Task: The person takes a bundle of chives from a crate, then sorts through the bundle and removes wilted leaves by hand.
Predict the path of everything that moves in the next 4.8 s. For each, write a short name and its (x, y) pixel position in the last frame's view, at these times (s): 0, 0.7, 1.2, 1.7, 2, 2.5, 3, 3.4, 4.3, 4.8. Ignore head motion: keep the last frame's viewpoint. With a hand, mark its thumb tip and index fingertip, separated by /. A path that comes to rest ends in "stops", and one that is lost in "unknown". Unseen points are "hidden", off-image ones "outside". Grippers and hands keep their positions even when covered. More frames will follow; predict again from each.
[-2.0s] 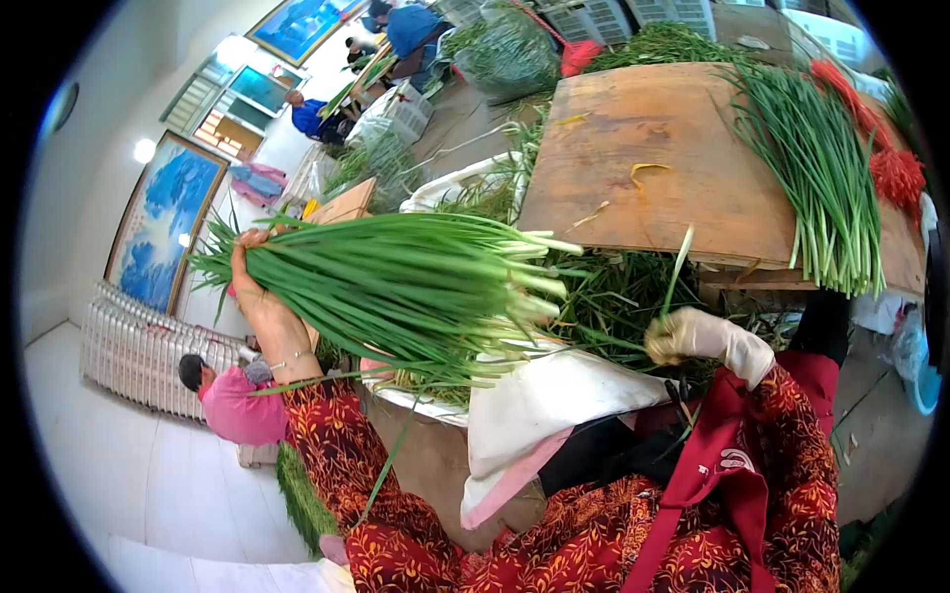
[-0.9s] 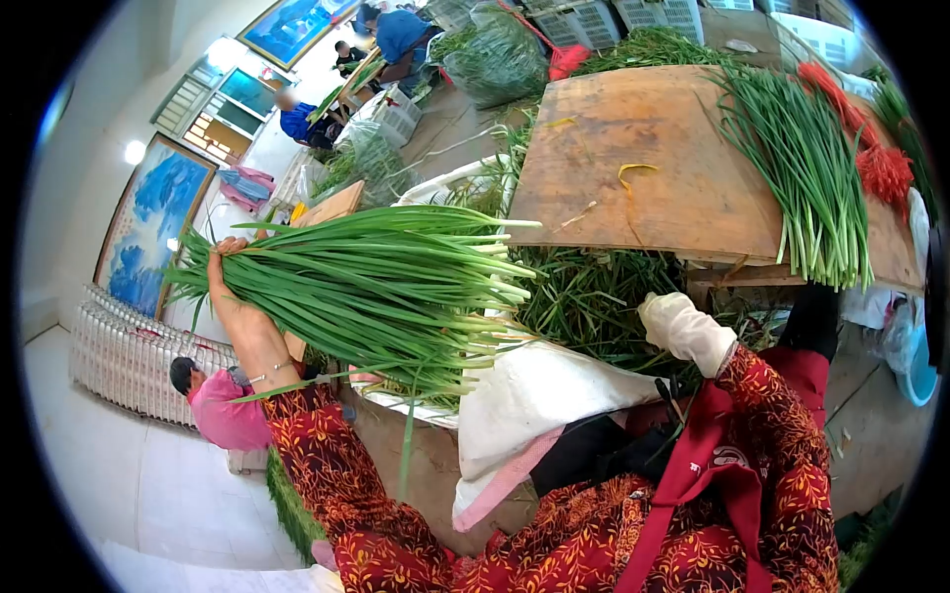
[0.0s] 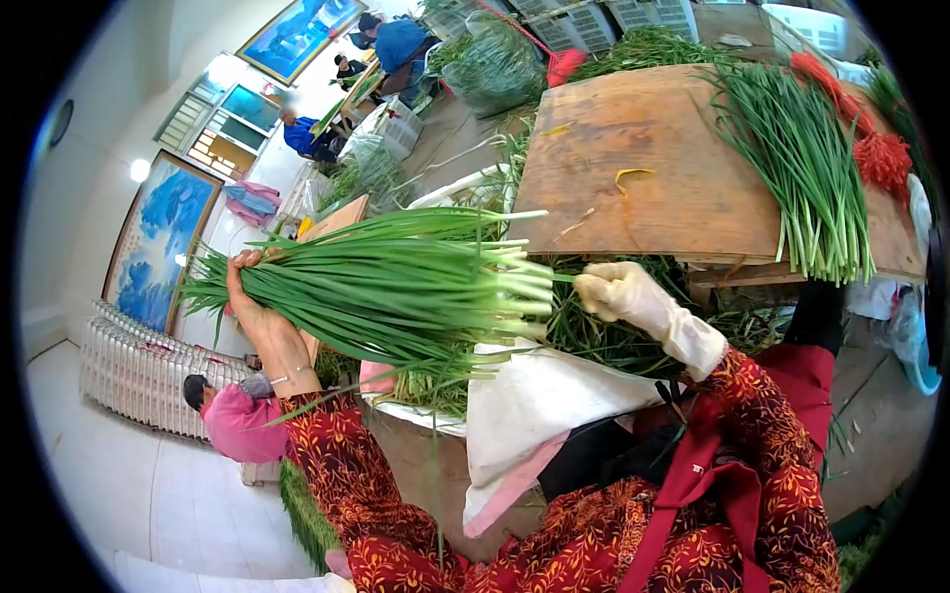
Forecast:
left hand: (231, 256)/(239, 263) (240, 246)/(250, 251) (235, 247)/(242, 256) (220, 243)/(230, 251) (230, 232)/(238, 241) (244, 223)/(251, 232) (225, 261)/(234, 258) (221, 234)/(231, 240) (255, 223)/(263, 232) (249, 230)/(256, 238)
right hand: (584, 280)/(590, 304) (513, 277)/(500, 280) (532, 282)/(515, 266) (538, 281)/(527, 264) (545, 268)/(535, 251) (546, 266)/(535, 247) (649, 329)/(651, 306) (504, 314)/(479, 287) (535, 285)/(513, 288) (532, 280)/(515, 270)

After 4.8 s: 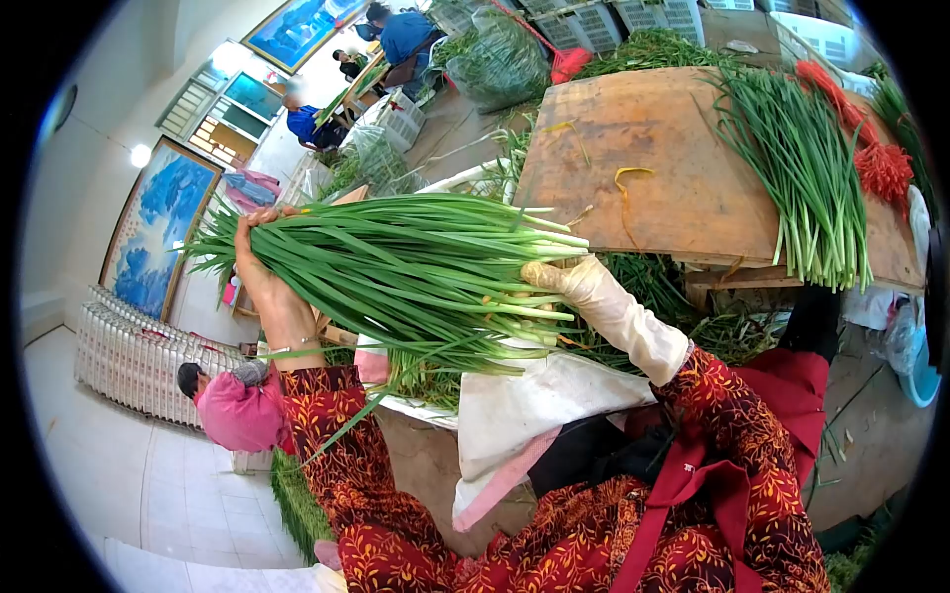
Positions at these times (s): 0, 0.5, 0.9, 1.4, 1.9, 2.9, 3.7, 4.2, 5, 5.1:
bunch of green chives: (389, 273) (373, 275) (375, 252) (376, 254) (388, 266) (383, 261) (392, 268) (407, 263) (372, 290) (372, 289)
left hand: (249, 214)/(256, 222) (240, 234)/(250, 239) (246, 211)/(260, 213) (227, 222)/(237, 225) (236, 225)/(245, 229) (240, 234)/(253, 225) (239, 234)/(251, 235) (250, 224)/(263, 227) (238, 257)/(249, 256) (236, 255)/(248, 252)
right hand: (529, 272)/(512, 262) (636, 319)/(636, 310) (484, 327)/(475, 304) (607, 308)/(605, 310) (527, 301)/(503, 277) (554, 319)/(534, 294) (548, 326)/(514, 299) (529, 299)/(514, 316) (638, 288)/(626, 290) (595, 287)/(582, 289)

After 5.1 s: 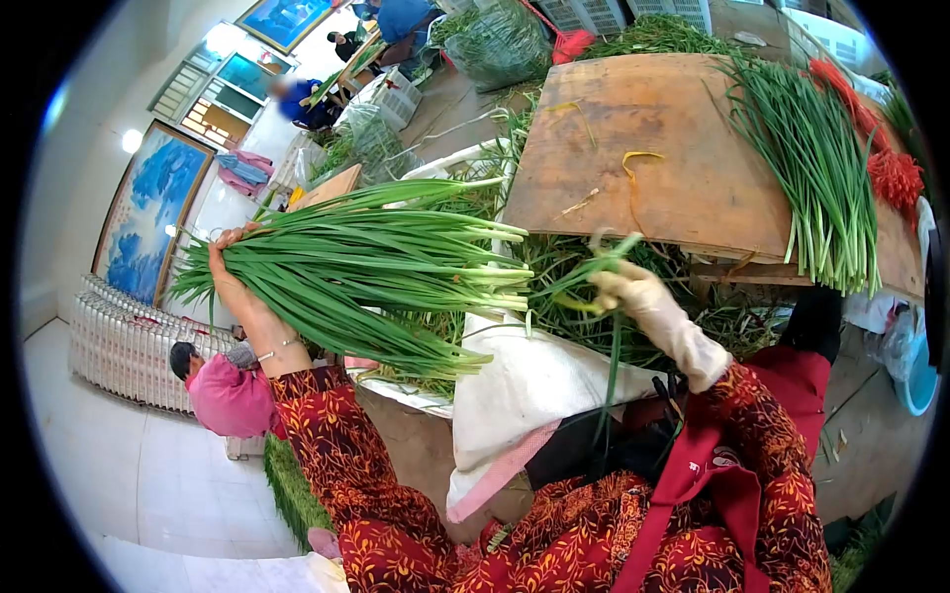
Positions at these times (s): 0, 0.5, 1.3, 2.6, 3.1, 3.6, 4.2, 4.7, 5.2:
bunch of green chives: (364, 274) (355, 264) (370, 256) (332, 251) (309, 200) (318, 172) (305, 193) (338, 202) (340, 197)
left hand: (218, 241)/(230, 237) (202, 231)/(215, 233) (206, 212)/(225, 217) (160, 210)/(172, 207) (149, 147)/(161, 148) (133, 133)/(147, 132) (126, 134)/(138, 141) (151, 136)/(158, 140) (155, 145)/(161, 151)
right hand: (603, 276)/(588, 277) (552, 295)/(536, 308) (534, 286)/(531, 299) (505, 293)/(485, 295) (514, 291)/(509, 255) (623, 324)/(630, 319) (473, 270)/(459, 274) (510, 297)/(523, 322) (547, 257)/(525, 251)

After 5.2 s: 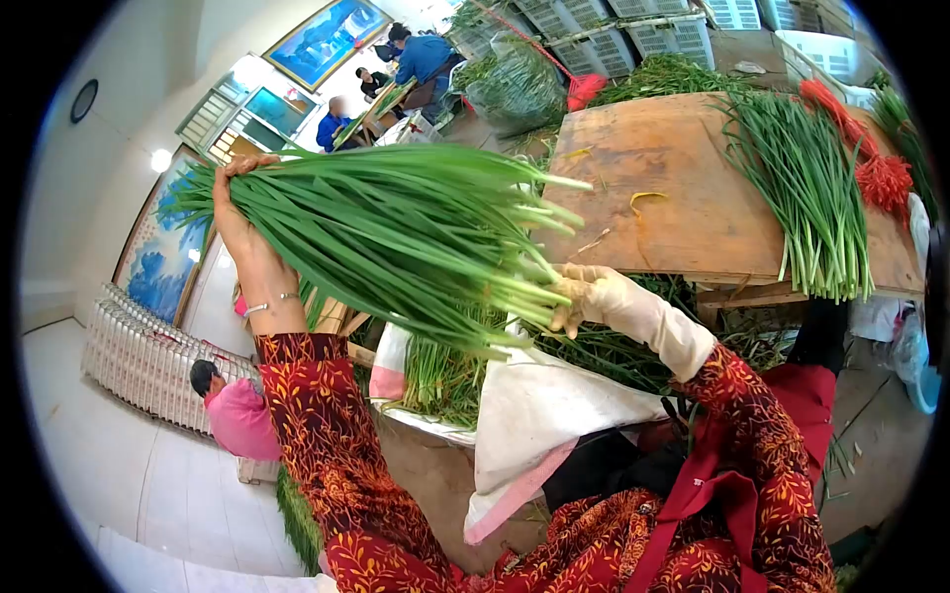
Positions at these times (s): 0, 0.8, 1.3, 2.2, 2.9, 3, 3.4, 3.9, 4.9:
bunch of green chives: (389, 231) (375, 204) (361, 209) (534, 234) (408, 286) (408, 291) (426, 290) (423, 304) (438, 307)
left hand: (224, 166)/(232, 173) (207, 150)/(224, 151) (258, 112)/(272, 125) (524, 103)/(519, 50) (286, 228)/(289, 234) (288, 233)/(293, 237) (310, 221)/(319, 215) (302, 249)/(308, 256) (322, 245)/(325, 235)
right hand: (562, 284)/(544, 282) (513, 356)/(528, 363) (547, 278)/(550, 183) (472, 170)/(457, 160) (645, 304)/(648, 327) (634, 307)/(632, 319) (570, 295)/(573, 284) (681, 354)/(693, 342) (563, 329)/(561, 293)

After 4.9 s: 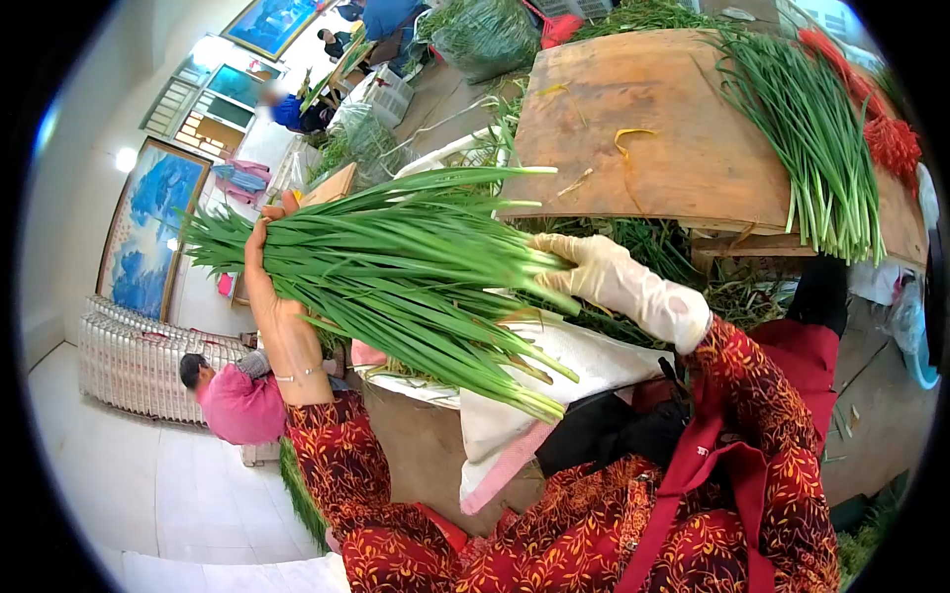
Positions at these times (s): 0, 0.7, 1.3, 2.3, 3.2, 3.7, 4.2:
bunch of green chives: (398, 273) (374, 260) (401, 254) (378, 262) (377, 243) (371, 256) (391, 248)
left hand: (261, 222)/(265, 210) (241, 237)/(244, 221) (268, 217)/(273, 194) (243, 245)/(246, 229) (231, 234)/(233, 217) (220, 243)/(224, 224) (243, 222)/(248, 206)
right hand: (543, 287)/(539, 246) (596, 291)/(590, 292) (493, 289)/(498, 295) (592, 314)/(582, 308) (525, 268)/(522, 255) (619, 291)/(612, 280) (510, 296)/(505, 292)

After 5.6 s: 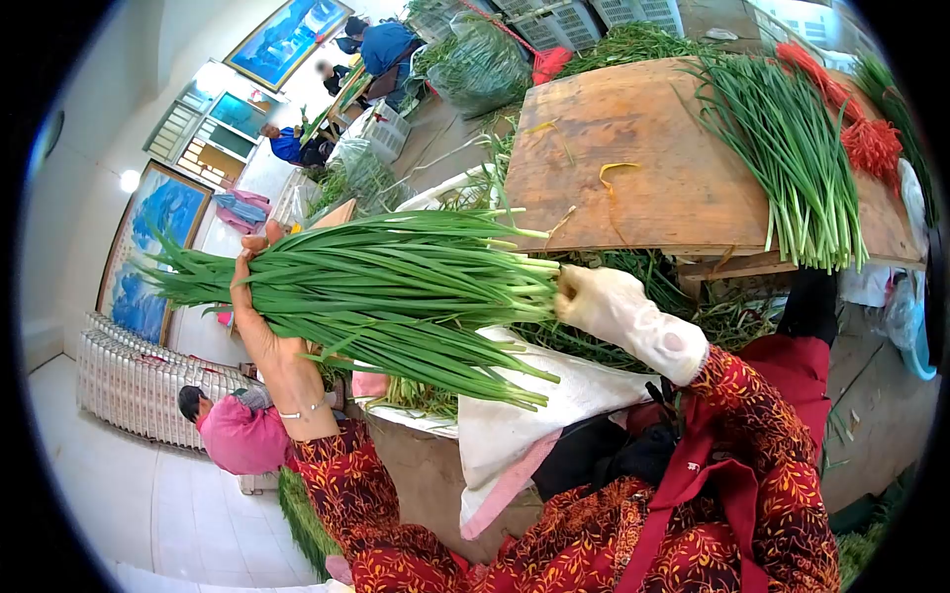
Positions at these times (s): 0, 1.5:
bunch of green chives: (378, 294) (367, 314)
left hand: (242, 258)/(247, 244) (217, 292)/(221, 275)
right hand: (565, 297)/(570, 294) (544, 258)/(551, 254)

